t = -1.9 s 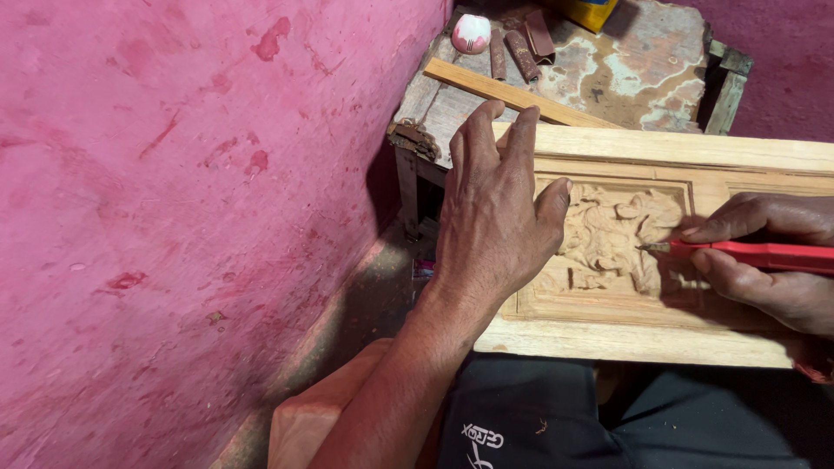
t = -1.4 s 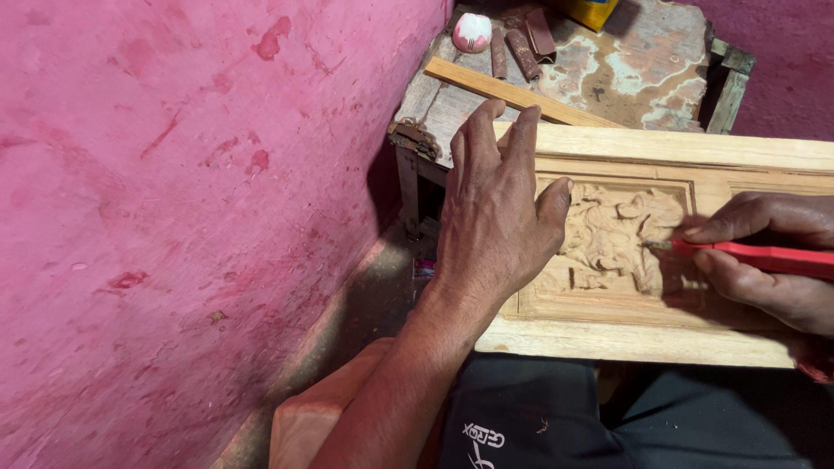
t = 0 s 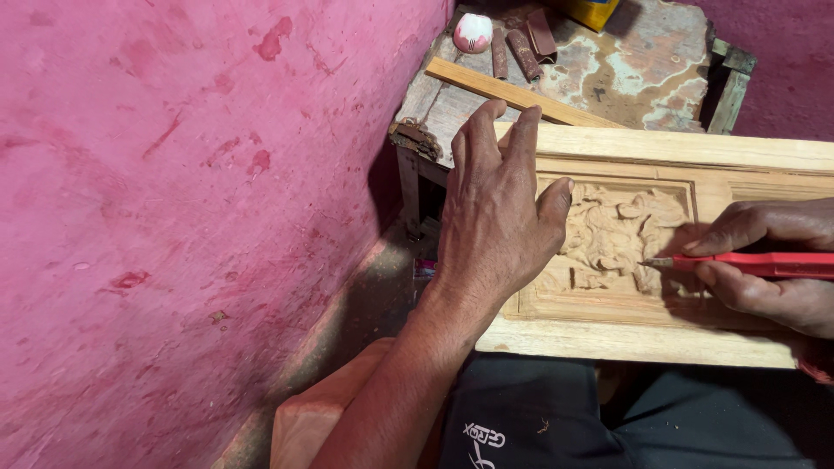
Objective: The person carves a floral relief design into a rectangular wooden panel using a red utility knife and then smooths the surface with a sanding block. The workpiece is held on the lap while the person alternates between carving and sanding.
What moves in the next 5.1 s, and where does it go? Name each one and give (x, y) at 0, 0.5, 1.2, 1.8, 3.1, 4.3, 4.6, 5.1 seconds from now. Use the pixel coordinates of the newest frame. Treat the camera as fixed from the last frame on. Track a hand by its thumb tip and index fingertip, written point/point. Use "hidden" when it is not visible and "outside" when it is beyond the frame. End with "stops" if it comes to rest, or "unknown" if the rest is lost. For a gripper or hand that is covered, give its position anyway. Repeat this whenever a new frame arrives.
carved wooden panel: (678, 248) (680, 248) (679, 249) (680, 249) (717, 250) (741, 262) (737, 264) (752, 267)
red utility knife: (756, 264) (760, 262) (761, 261) (773, 218) outside outside outside outside
left hand: (566, 188)/(527, 107) (565, 188)/(527, 107) (565, 190)/(529, 109) (566, 190)/(528, 106) (648, 275)/(634, 245) (711, 278)/(667, 274) (683, 254)/(669, 264) (496, 140)/(490, 109)
right hand: (707, 266)/(695, 260) (707, 263)/(691, 254) (705, 260)/(693, 248) (760, 226)/(744, 215) (762, 184)/(740, 177) (770, 231)/(707, 241) (742, 217)/(708, 225) outside/(830, 171)

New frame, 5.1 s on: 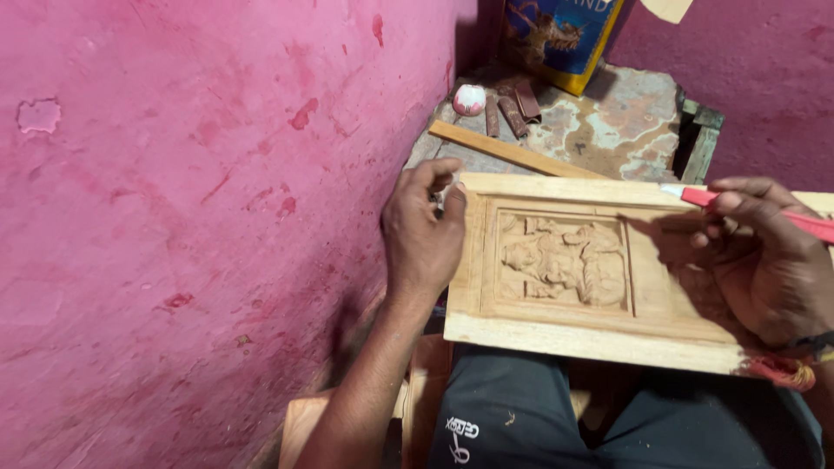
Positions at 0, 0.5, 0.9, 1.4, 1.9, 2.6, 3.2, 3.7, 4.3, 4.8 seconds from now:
carved wooden panel: (652, 276) (613, 283) (585, 242) (582, 230) (582, 230) (579, 229) (583, 224) (628, 267) stops
red utility knife: (762, 214) (628, 81) (569, 154) stops
folded green-backed sandpaper: (512, 116) (512, 116) (512, 116) (512, 116) (489, 109) (497, 109) (502, 81) (576, 165) (627, 259) (621, 247)
left hand: (458, 186)/(453, 163) (516, 183)/(491, 191) (511, 170)/(483, 194) (516, 171)/(495, 191) (519, 170)/(498, 187) (519, 170)/(496, 190) (515, 166)/(496, 187) (561, 157)/(566, 162) (597, 249)/(605, 224) (588, 212)/(586, 239)
right hand: (735, 197)/(727, 202) (619, 103)/(625, 122) (552, 141)/(568, 138) (531, 115)/(525, 92) (503, 136)/(505, 119) (505, 122)/(515, 122) (510, 82)/(501, 86) (614, 190)/(596, 164) (659, 249)/(613, 252) (659, 258)/(617, 266)

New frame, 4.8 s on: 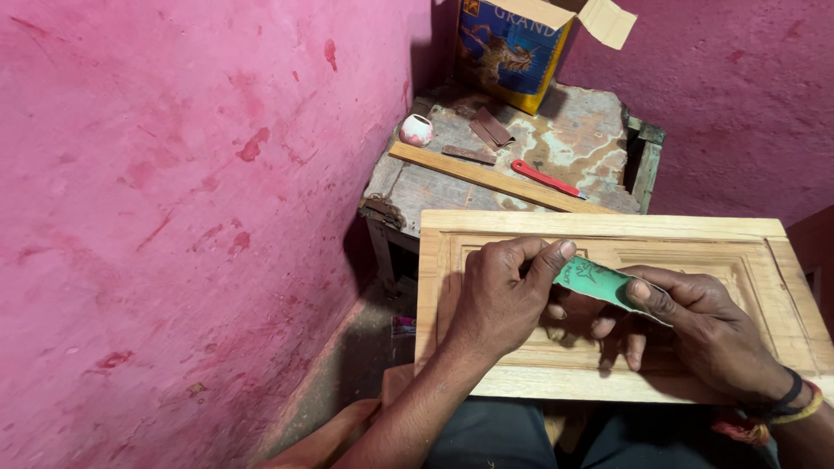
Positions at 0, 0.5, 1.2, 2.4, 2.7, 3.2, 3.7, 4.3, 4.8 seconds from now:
carved wooden panel: (615, 310) (615, 310) (615, 310) (601, 309) (580, 303) (567, 308) (577, 306) (582, 306) (585, 306)
folded green-backed sandpaper: (603, 285) (627, 283) (597, 294) (516, 261) (468, 248) (498, 265) (494, 281) (493, 287) (495, 289)
left hand: (569, 249)/(567, 274) (584, 284)/(591, 271) (591, 285)/(595, 270) (468, 198)/(438, 178) (468, 190)/(465, 194) (497, 207)/(460, 204) stops
right hand: (641, 290)/(598, 296) (642, 292)/(627, 261) (627, 296)/(610, 278) (553, 267)/(542, 240) (516, 249)/(510, 236) (543, 265)/(533, 253) (540, 279)/(529, 263) (538, 292)/(528, 269) (536, 294)/(527, 273)

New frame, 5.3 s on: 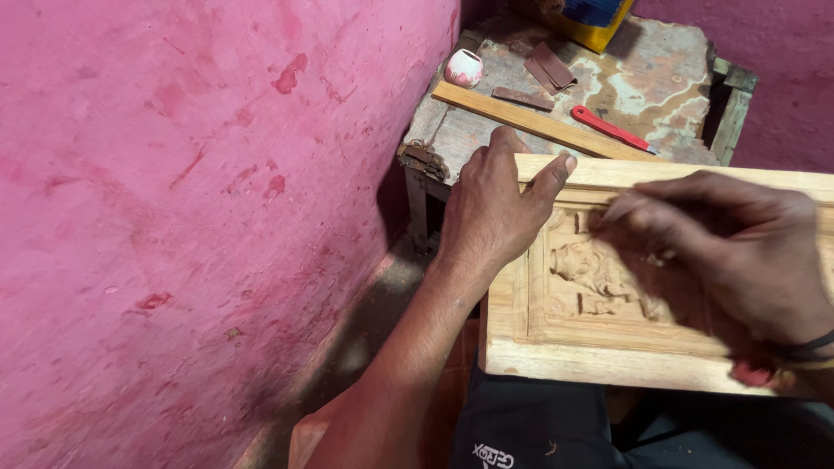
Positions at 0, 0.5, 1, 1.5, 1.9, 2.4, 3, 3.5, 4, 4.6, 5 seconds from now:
carved wooden panel: (678, 276) (683, 277) (707, 275) (706, 276) (704, 275) (692, 274) (695, 281) (699, 280) (690, 279) (682, 281) (672, 280)
folded green-backed sandpaper: (623, 210) (698, 247) (703, 261) (696, 266) (696, 264) (689, 199) (681, 203) (651, 211) (679, 192) (590, 237) (596, 282)
left hand: (572, 165)/(523, 157) (577, 167)/(518, 150) (571, 166)/(515, 161) (571, 167)/(515, 159) (571, 168)/(511, 157) (577, 171)/(511, 144) (584, 224)/(516, 135) (565, 226)/(533, 161) (571, 200)/(528, 161) (567, 184)/(523, 165) (570, 184)/(521, 152)
right hand: (653, 221)/(643, 203) (721, 250)/(703, 242) (700, 269)/(686, 254) (689, 274)/(678, 256) (694, 272)/(675, 254) (711, 207)/(698, 193) (694, 214)/(679, 198) (668, 220)/(657, 204) (707, 192)/(689, 182) (602, 247)/(589, 217) (590, 302)/(585, 271)

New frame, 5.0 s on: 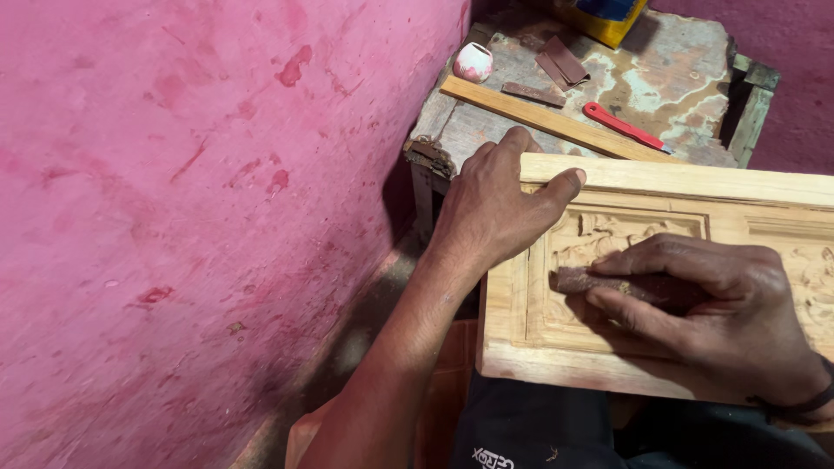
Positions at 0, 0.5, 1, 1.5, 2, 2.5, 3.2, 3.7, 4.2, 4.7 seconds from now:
folded green-backed sandpaper: (602, 281) (597, 287) (603, 285) (611, 290) (606, 292) (610, 296) (612, 299) (648, 262) (601, 263) (595, 293)
right hand: (595, 302)/(591, 270) (602, 304)/(590, 275) (615, 301)/(594, 268) (609, 305)/(588, 279) (609, 310)/(591, 278) (604, 311)/(592, 274) (601, 310)/(589, 275) (634, 289)/(623, 249) (627, 268)/(601, 240) (594, 318)/(578, 289)

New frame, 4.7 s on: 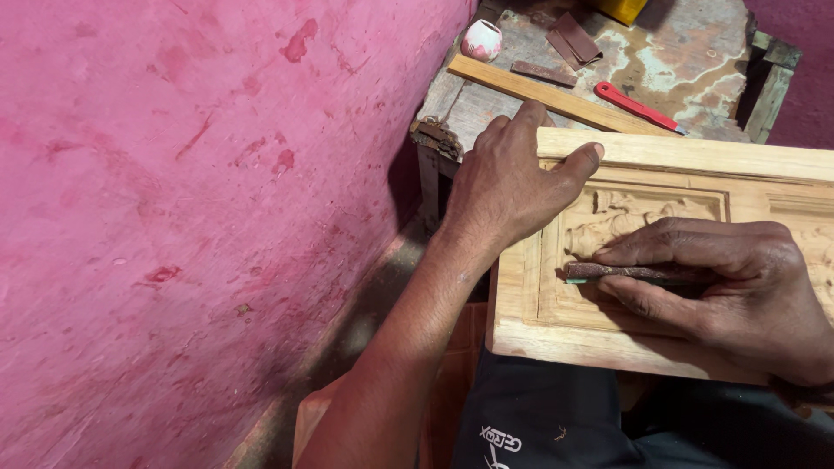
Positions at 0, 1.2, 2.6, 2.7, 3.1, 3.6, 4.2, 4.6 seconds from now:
folded green-backed sandpaper: (612, 274) (617, 277) (645, 221) (629, 230) (590, 268) (586, 270) stops
right hand: (611, 299)/(595, 269) (614, 293)/(602, 271) (675, 235)/(646, 228) (655, 244)/(634, 222) (615, 275)/(593, 255) (608, 275)/(594, 257) (602, 280)/(588, 254) (598, 273)/(588, 250)

